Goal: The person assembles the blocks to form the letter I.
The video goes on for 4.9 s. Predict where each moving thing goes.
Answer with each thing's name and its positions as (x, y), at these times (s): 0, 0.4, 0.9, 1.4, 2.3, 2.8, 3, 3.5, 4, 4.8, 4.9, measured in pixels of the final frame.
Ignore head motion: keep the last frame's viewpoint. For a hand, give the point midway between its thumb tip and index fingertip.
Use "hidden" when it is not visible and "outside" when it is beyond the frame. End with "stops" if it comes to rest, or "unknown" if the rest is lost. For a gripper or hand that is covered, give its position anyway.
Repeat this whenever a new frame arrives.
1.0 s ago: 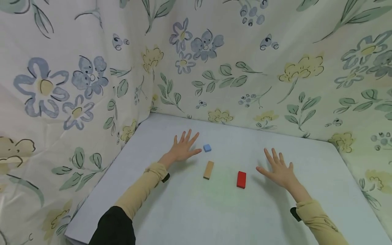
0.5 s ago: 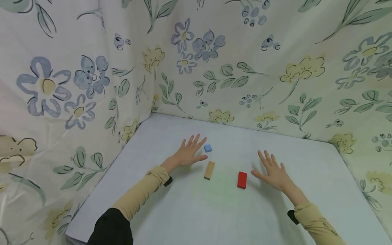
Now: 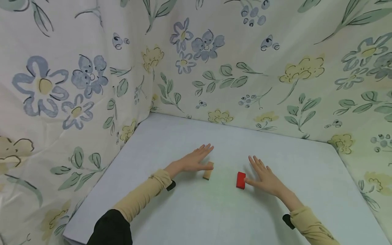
red rectangular block: (241, 180) (241, 180) (241, 180) (241, 180) (241, 180) (241, 179) (241, 179) (242, 175) (240, 168) (235, 163) (233, 164)
left hand: (213, 157) (215, 163) (213, 169) (210, 171) stops
right hand: (247, 170) (244, 173) (242, 178) (242, 182) (243, 181) (243, 182) (243, 181) (243, 176) (242, 170) (237, 164) (236, 164)

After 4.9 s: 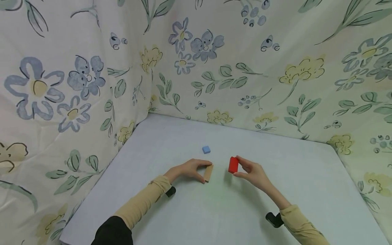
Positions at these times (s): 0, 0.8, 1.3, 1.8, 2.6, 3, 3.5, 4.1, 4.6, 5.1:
red rectangular block: (233, 165) (229, 169) (228, 174) (227, 177) stops
right hand: (236, 166) (231, 171) (230, 175) (229, 178) (227, 180) (227, 181) (226, 181) (226, 181) (229, 178) (227, 181)

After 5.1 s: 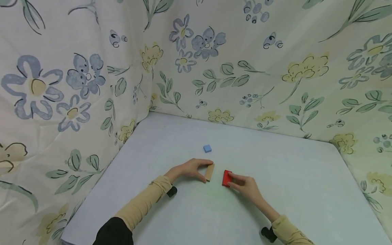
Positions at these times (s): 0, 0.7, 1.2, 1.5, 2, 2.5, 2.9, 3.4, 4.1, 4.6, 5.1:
long natural wood block: (209, 172) (209, 172) (209, 172) (209, 172) (210, 172) (210, 172) (210, 169) (212, 162) (221, 158) (225, 156) (228, 153)

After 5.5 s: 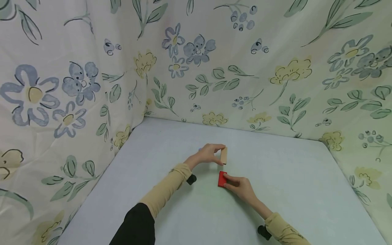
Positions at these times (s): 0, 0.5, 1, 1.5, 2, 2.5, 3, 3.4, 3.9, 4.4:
long natural wood block: (224, 156) (224, 160) (224, 162) stops
left hand: (225, 156) (226, 160) (225, 163) stops

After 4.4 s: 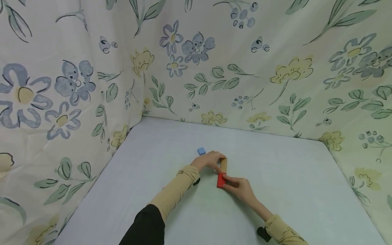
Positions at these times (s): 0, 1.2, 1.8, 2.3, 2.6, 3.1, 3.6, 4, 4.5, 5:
left hand: (224, 165) (224, 166) (224, 166) (224, 166) (223, 166) (221, 161) (211, 152) (204, 148) (201, 149) (202, 151)
right hand: (223, 182) (223, 174) stops

